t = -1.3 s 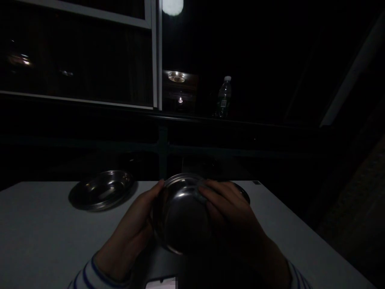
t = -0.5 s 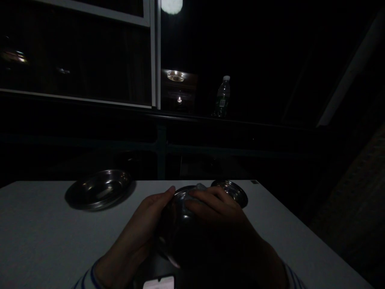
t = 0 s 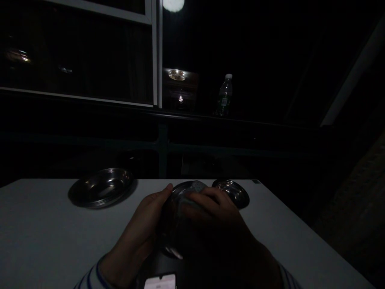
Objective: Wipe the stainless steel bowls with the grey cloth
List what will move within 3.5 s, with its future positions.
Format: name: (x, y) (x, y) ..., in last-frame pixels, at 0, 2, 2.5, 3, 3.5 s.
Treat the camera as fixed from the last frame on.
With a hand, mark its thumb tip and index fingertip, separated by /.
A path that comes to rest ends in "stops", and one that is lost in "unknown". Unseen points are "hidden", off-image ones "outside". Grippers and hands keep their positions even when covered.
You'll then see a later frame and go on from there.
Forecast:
stainless steel bowl: (183, 218) (173, 191) (173, 192) (173, 192) (186, 204)
grey cloth: (191, 196) (187, 200) (188, 199) (190, 201) (200, 187)
left hand: (177, 186)/(181, 202) (163, 178)/(166, 176) unknown
right hand: (191, 223)/(183, 205) (184, 224)/(174, 213) (183, 224)/(173, 214) (183, 224)/(174, 214) (200, 205)/(194, 192)

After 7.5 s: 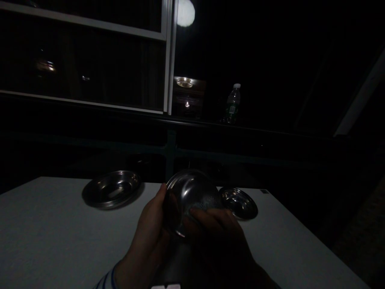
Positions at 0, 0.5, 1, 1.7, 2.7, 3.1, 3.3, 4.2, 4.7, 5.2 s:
stainless steel bowl: (190, 202) (196, 217) (194, 216) (193, 214) (195, 213) (195, 209) (196, 214) (192, 211) (193, 211) (191, 217)
grey cloth: (203, 208) (213, 193) (212, 194) (207, 197) (210, 196) (197, 207) (204, 200) (195, 209) (197, 205) (207, 196)
left hand: (173, 182)/(181, 192) (181, 188)/(190, 201) (181, 187)/(189, 201) (181, 187)/(187, 202) (186, 189)/(189, 209) (188, 188)/(188, 210) (187, 190)/(190, 208) (181, 189)/(186, 198) (186, 190)/(189, 207) (185, 189)/(191, 202)
right hand: (198, 235)/(188, 224) (214, 211)/(206, 198) (209, 218)/(202, 204) (201, 223)/(193, 211) (209, 214)/(201, 200) (187, 235)/(178, 229) (206, 217)/(199, 203) (180, 240)/(173, 238) (188, 234)/(178, 226) (210, 213)/(200, 200)

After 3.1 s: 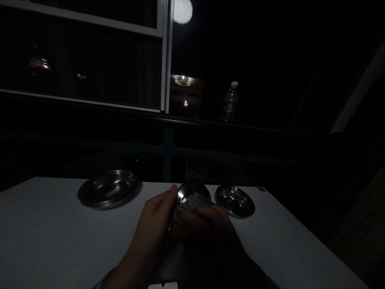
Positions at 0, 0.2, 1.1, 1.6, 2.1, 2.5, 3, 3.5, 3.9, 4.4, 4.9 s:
stainless steel bowl: (191, 207) (191, 212) (188, 209) (189, 209) (187, 215) (187, 207) (187, 219) (188, 209) (192, 215) (187, 215) (188, 209)
grey cloth: (192, 206) (200, 198) (191, 207) (193, 203) (203, 195) (210, 190) (207, 193) (192, 208) (197, 201) (209, 193) (215, 191)
left hand: (184, 187)/(184, 208) (183, 188)/(186, 206) (177, 188)/(182, 197) (182, 189)/(185, 205) (181, 187)/(187, 200) (170, 181)/(176, 187) (182, 186)/(188, 196) (181, 186)/(185, 201) (189, 190)/(189, 213) (177, 183)/(180, 202) (167, 180)/(174, 184)
right hand: (183, 233)/(174, 227) (202, 215)/(195, 202) (176, 239)/(169, 236) (184, 232)/(173, 224) (206, 211)/(196, 198) (215, 203)/(207, 189) (211, 210)/(200, 197) (175, 237)/(170, 237) (188, 229)/(179, 218) (215, 208)/(206, 193) (221, 202)/(212, 186)

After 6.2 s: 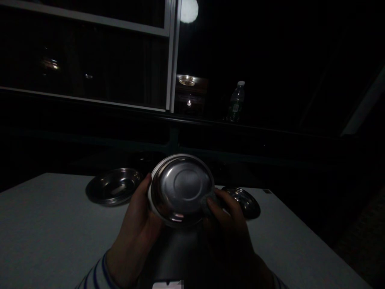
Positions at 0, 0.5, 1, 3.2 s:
grey cloth: (210, 201) (201, 206) (200, 205) (205, 203)
right hand: (208, 222)/(206, 202) (195, 229)/(183, 220) (193, 229)/(184, 218) (196, 228)/(186, 222)

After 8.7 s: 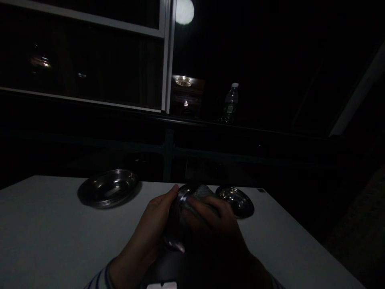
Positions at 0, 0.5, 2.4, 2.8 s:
stainless steel bowl: (187, 217) (188, 214) (187, 213) (185, 206)
grey cloth: (198, 197) (199, 198) (197, 205) (196, 208)
left hand: (184, 187)/(188, 199) (183, 187)/(187, 199) (176, 186)/(183, 196) (175, 183)/(181, 192)
right hand: (190, 228)/(183, 213) (190, 227)/(183, 212) (181, 237)/(172, 226) (180, 239)/(169, 229)

